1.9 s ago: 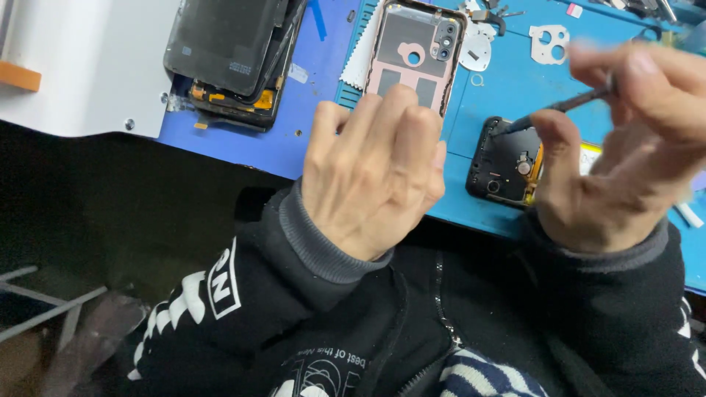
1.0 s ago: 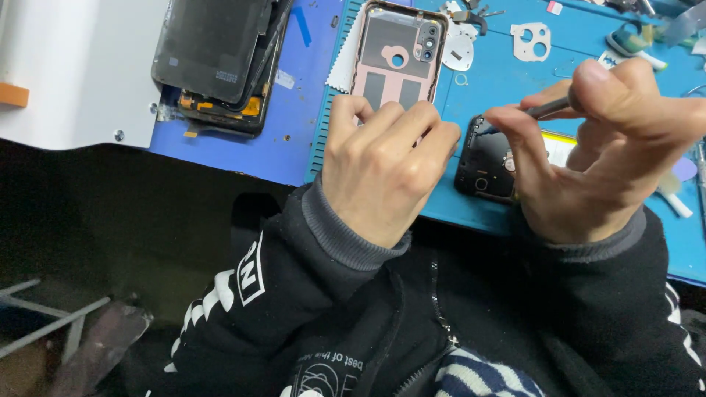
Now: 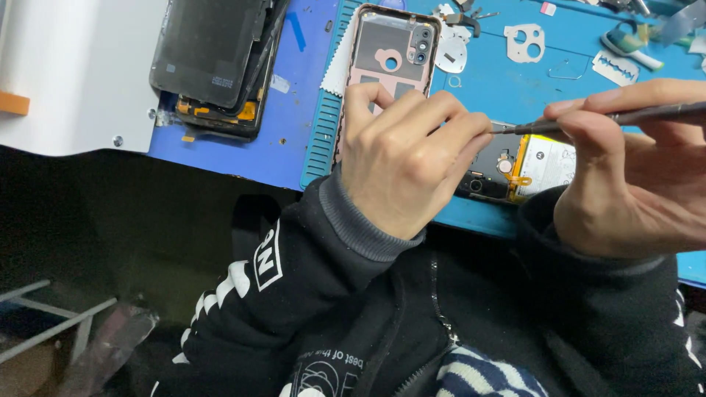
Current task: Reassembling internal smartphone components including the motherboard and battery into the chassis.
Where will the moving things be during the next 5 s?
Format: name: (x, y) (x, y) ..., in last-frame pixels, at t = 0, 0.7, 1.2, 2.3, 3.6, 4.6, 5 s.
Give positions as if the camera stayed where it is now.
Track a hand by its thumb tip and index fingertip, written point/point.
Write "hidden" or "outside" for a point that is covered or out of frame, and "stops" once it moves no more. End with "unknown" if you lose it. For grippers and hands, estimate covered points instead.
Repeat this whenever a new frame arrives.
dark precision screwdriver: (616, 119) (559, 107) (546, 114) (538, 99) (535, 105) (593, 123) (598, 134)
left hand: (485, 139)/(479, 131) (465, 157)/(480, 124) (406, 142)/(418, 105) (340, 109)/(356, 88) (376, 140)/(371, 129) (458, 159)/(452, 152) (472, 159)/(466, 152)
right hand: (591, 127)/(580, 118) (563, 127)/(620, 89) (540, 101)/(604, 65) (533, 101)/(601, 60) (520, 109)/(591, 66) (576, 117)/(571, 119) (592, 127)/(581, 131)

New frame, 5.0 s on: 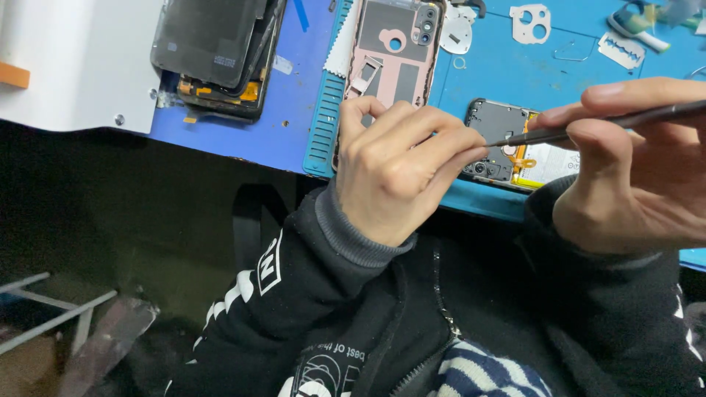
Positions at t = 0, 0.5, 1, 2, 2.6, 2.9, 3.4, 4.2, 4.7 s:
dark precision screwdriver: (612, 125) (606, 129) (593, 127) (558, 174) (552, 154) (549, 161) (537, 156) (527, 157) (534, 157)
left hand: (479, 150)/(473, 143) (478, 151)/(476, 142) (480, 157)/(476, 146) (461, 187)/(466, 153) (450, 203)/(455, 173) (442, 207)/(444, 179) (450, 209)/(454, 168) (438, 198)/(445, 174) (440, 197)/(448, 173)
right hand: (606, 117)/(593, 121) (607, 116)/(589, 123) (566, 121)/(581, 127) (528, 159)/(576, 133) (544, 149)/(614, 117) (550, 159)/(630, 123) (519, 155)/(595, 127) (526, 160)/(593, 134) (507, 176)/(602, 144)

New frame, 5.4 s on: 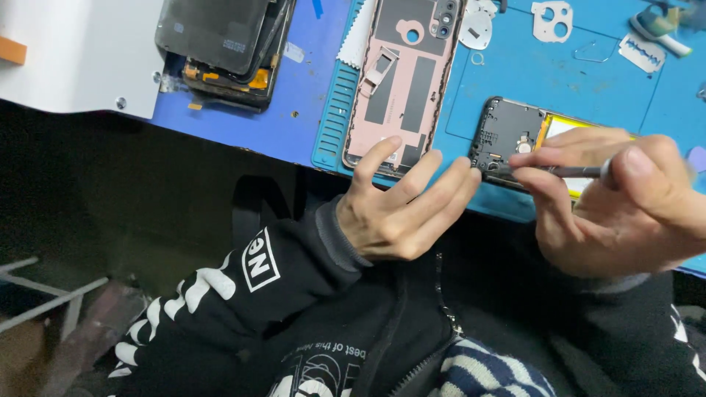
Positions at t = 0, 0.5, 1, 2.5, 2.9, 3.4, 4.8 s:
dark precision screwdriver: (558, 172) (562, 171) (629, 166) (650, 153) (647, 170) (639, 180) (603, 160)
left hand: (443, 196)/(464, 172) (453, 219)/(459, 184) (385, 121)/(387, 121) (535, 150)/(539, 141) (531, 160)/(527, 156) (530, 162)/(522, 159) (335, 107)/(373, 66)
right hand: (537, 164)/(618, 138) (536, 158)/(639, 140) (654, 170)/(636, 168) (625, 148)/(611, 145) (638, 151)/(621, 165) (632, 164)/(651, 178) (593, 166)/(685, 142)

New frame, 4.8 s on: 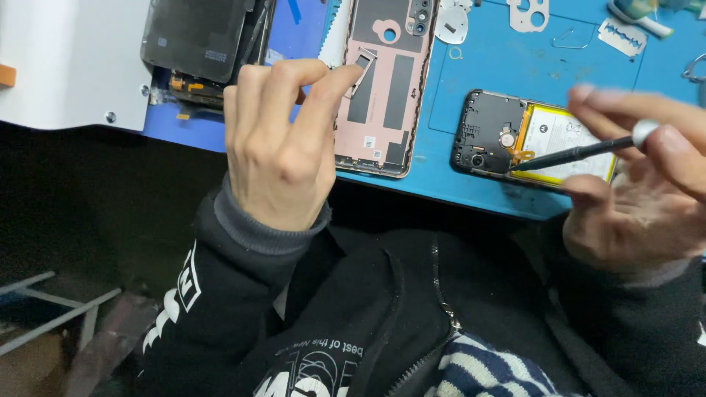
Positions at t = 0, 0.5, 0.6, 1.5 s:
dark precision screwdriver: (580, 153) (579, 183) (581, 166) (567, 155)
left hand: (315, 114)/(346, 73) (396, 102)/(400, 97) (400, 100)/(397, 105) (380, 103)/(365, 105)
right hand: (572, 160)/(656, 133) (571, 167)/(625, 156) (588, 167)/(655, 148) (545, 161)/(637, 130)

